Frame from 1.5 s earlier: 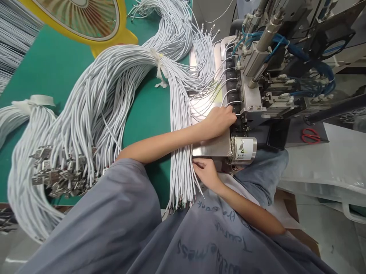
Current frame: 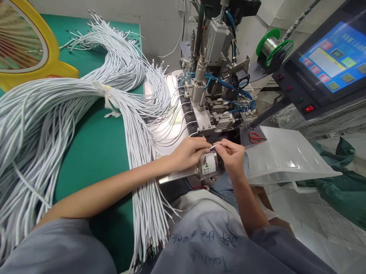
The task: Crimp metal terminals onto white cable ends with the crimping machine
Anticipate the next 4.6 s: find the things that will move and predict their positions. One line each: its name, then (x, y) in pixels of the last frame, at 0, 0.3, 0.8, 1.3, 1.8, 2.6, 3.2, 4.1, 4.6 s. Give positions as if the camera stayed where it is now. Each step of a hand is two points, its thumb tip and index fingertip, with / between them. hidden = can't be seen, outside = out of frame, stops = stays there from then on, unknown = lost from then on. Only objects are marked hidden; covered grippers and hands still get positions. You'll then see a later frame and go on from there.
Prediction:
white cable: (212, 147) (210, 146) (210, 146) (207, 140) (208, 138) (206, 139) (193, 135) (194, 132) (194, 132)
left hand: (209, 149)/(213, 153) (207, 149)/(211, 152) (208, 150)/(208, 154) (198, 147)/(202, 145) (197, 148)/(204, 142) (198, 148)/(202, 146) (187, 140)/(189, 142) (212, 165)/(208, 165) (212, 159)/(216, 152)
right hand: (215, 145)/(212, 148) (215, 145)/(210, 149) (214, 144)/(210, 151) (211, 142)/(210, 145) (210, 142)/(210, 145) (208, 140)/(210, 145) (202, 170)/(199, 173) (171, 204)/(170, 210) (214, 159)/(215, 160)

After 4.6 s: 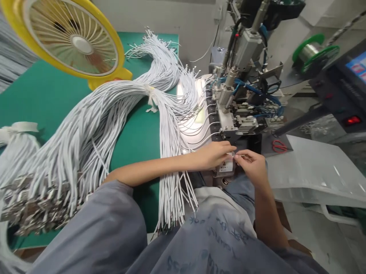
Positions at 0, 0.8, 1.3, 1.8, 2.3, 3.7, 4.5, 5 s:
white cable: (232, 155) (232, 148) (229, 146) (229, 145) (227, 141) (222, 143) (214, 135) (214, 132)
white cable: hidden hidden hidden hidden hidden hidden (188, 171) (230, 160)
left hand: (231, 156)/(235, 151) (226, 148)/(232, 152) (224, 146)/(226, 150) (224, 144)/(226, 148) (217, 144)/(220, 146) (211, 144)/(210, 148) (206, 138)/(208, 140) (235, 163)/(239, 158)
right hand: (232, 157)/(233, 158) (235, 148)/(233, 153) (234, 145)/(230, 149) (233, 145)/(233, 155) (234, 142)/(230, 143) (229, 139)/(231, 145) (190, 177)/(188, 180) (231, 161)/(230, 161)

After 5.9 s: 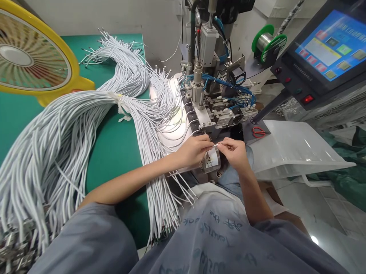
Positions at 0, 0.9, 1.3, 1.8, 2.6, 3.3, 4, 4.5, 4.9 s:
white cable: (215, 145) (213, 144) (213, 145) (209, 140) (208, 139) (197, 133) stops
left hand: (212, 147)/(215, 150) (207, 144)/(212, 147) (212, 146)/(215, 147) (201, 143)/(205, 142) (199, 144)/(206, 141) (191, 138)/(193, 141) (211, 148)/(214, 147) (211, 147)/(214, 151) (207, 145)/(212, 149)
right hand: (217, 145)/(214, 148) (217, 143)/(215, 151) (216, 140)/(214, 148) (213, 138)/(212, 139) (210, 136)/(211, 139) (218, 147)/(215, 152) (218, 146)/(220, 146) (213, 144)/(213, 144) (214, 142)/(212, 146)

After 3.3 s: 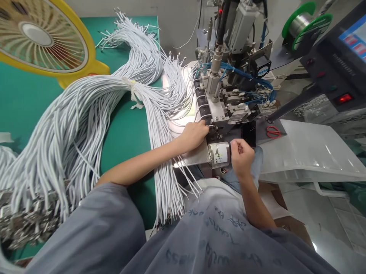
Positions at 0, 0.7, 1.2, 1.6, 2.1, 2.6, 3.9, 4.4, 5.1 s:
white cable: hidden (224, 143) (224, 140) (222, 139) (223, 139) (222, 140) (223, 139) (220, 134) (219, 133)
left hand: (200, 131)/(202, 134) (221, 144)/(224, 143) (222, 142)/(224, 146) (217, 140)/(222, 144) (218, 139)/(222, 144) (218, 139)/(222, 144) (222, 141)/(224, 144) (206, 137)/(215, 133) (208, 139)/(217, 133)
right hand: (228, 143)/(225, 148) (229, 142)/(230, 143) (225, 140)/(224, 140) (225, 138)/(223, 141) (225, 137)/(224, 143) (225, 136)/(226, 146) (228, 135)/(226, 145) (224, 134)/(222, 136) (222, 132)/(221, 135)

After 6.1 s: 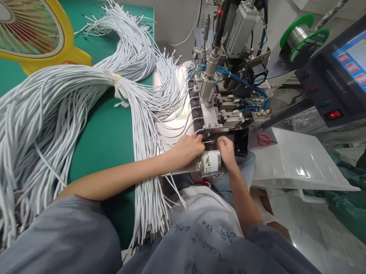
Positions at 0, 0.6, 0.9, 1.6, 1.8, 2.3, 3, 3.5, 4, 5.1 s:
white cable: (207, 142) (199, 131) stops
white cable: hidden (180, 180) (217, 167) (225, 159) (224, 156) (220, 152) (216, 143) (215, 145) (214, 144) (212, 139)
left hand: (195, 145)/(196, 148) (212, 150)/(207, 153) (224, 170)/(226, 159) (219, 159)/(223, 162) (215, 155)/(222, 159) (214, 153)/(216, 154) (209, 146)/(212, 148) (212, 149)/(212, 151) (211, 146)/(213, 148) (203, 144)/(209, 142)
right hand: (219, 138)/(220, 145) (186, 182)/(187, 193) (218, 166)/(220, 167) (225, 158)/(220, 155) (225, 156)/(220, 157) (224, 152)/(219, 157) (221, 144)/(217, 144) (218, 141)/(213, 145) (219, 141)/(216, 149) (215, 139)/(214, 141)

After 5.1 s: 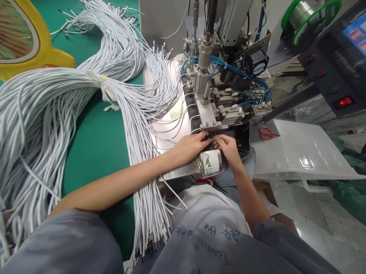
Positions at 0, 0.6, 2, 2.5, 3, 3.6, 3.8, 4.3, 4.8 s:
white cable: (211, 139) (202, 142) (196, 130) stops
white cable: hidden hidden (219, 152) (217, 151) (215, 146) (213, 146) (212, 141) stops
left hand: (202, 144)/(208, 141) (192, 144)/(192, 148) (216, 155)/(222, 159) (216, 154)/(217, 158) (209, 148)/(210, 152) (210, 149)/(208, 154) (203, 146)/(205, 147) (198, 146)/(208, 140) (200, 145)/(208, 140)
right hand: (214, 137)/(214, 140) (219, 137)/(219, 142) (222, 152)/(218, 149) (221, 151)/(216, 149) (219, 147)/(213, 148) (217, 142)/(213, 148) (218, 140)/(215, 144) (213, 137)/(216, 143) (213, 136)/(215, 143)

